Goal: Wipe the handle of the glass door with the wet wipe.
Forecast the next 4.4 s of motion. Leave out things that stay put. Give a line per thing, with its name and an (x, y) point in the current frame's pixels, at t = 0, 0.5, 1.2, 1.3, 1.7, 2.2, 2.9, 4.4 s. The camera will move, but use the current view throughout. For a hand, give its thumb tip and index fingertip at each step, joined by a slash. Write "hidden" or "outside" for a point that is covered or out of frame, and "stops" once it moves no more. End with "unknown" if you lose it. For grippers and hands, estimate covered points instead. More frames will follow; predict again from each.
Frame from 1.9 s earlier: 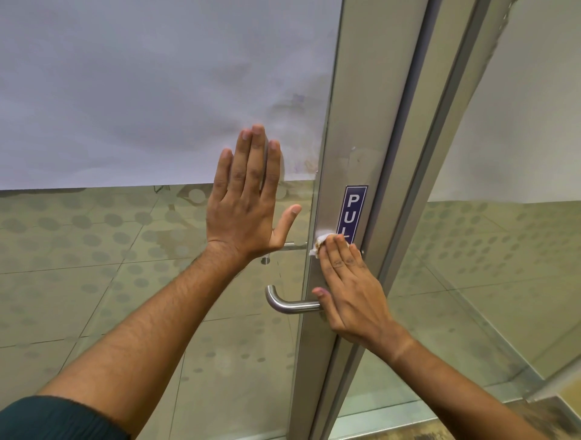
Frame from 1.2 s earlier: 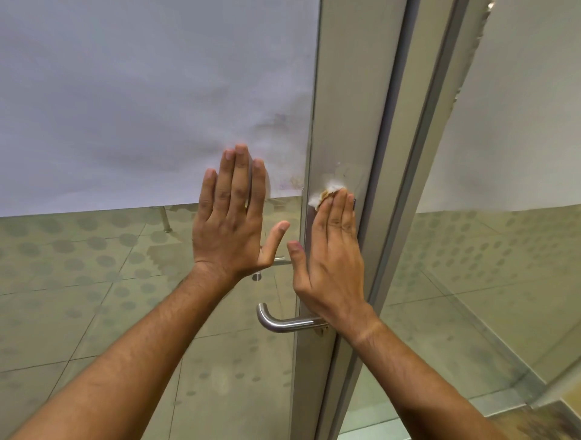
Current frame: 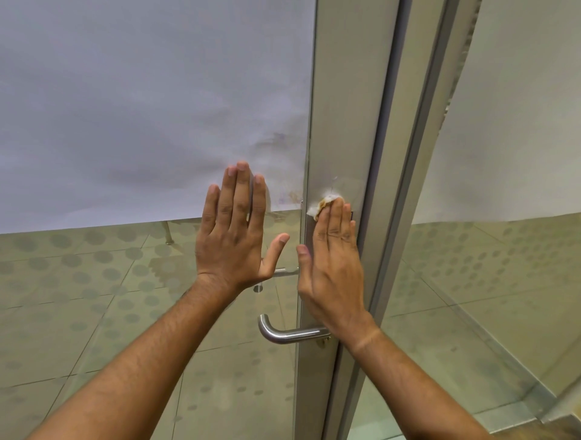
crumpled white wet wipe: (324, 204) (307, 218) (317, 202) (315, 225) (315, 254) (314, 255) (311, 271) (313, 260)
right hand: (304, 244)/(330, 205) (298, 260)/(315, 218) (295, 256)/(321, 210) (300, 271)/(321, 224) (314, 294)/(320, 251) (336, 297)/(319, 256) (332, 303)/(314, 263) (336, 295)/(321, 248)

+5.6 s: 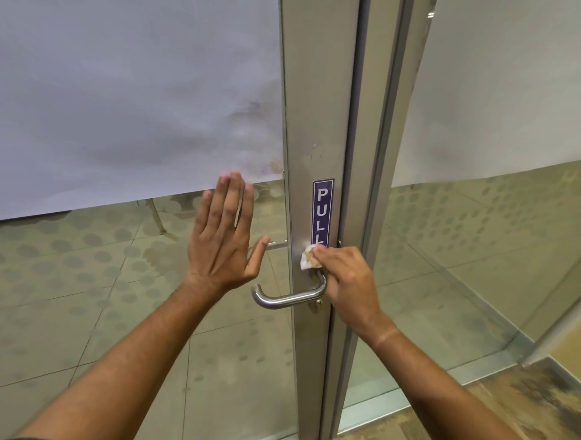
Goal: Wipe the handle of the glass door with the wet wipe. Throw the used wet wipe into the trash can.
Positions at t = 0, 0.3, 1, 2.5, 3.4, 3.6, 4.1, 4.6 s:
crumpled white wet wipe: (311, 257) (320, 261) (327, 258) (301, 285) (255, 332) (196, 389) outside outside
left hand: (266, 230)/(240, 178) (270, 235)/(244, 186) (270, 235)/(245, 187) (270, 233)/(240, 186) (218, 392)/(183, 344) outside/(147, 409) outside outside
right hand: (330, 271)/(320, 251) (328, 282)/(328, 258) (323, 277)/(329, 257) (300, 321)/(299, 299) (268, 358)/(256, 331) (226, 402)/(202, 380) outside outside

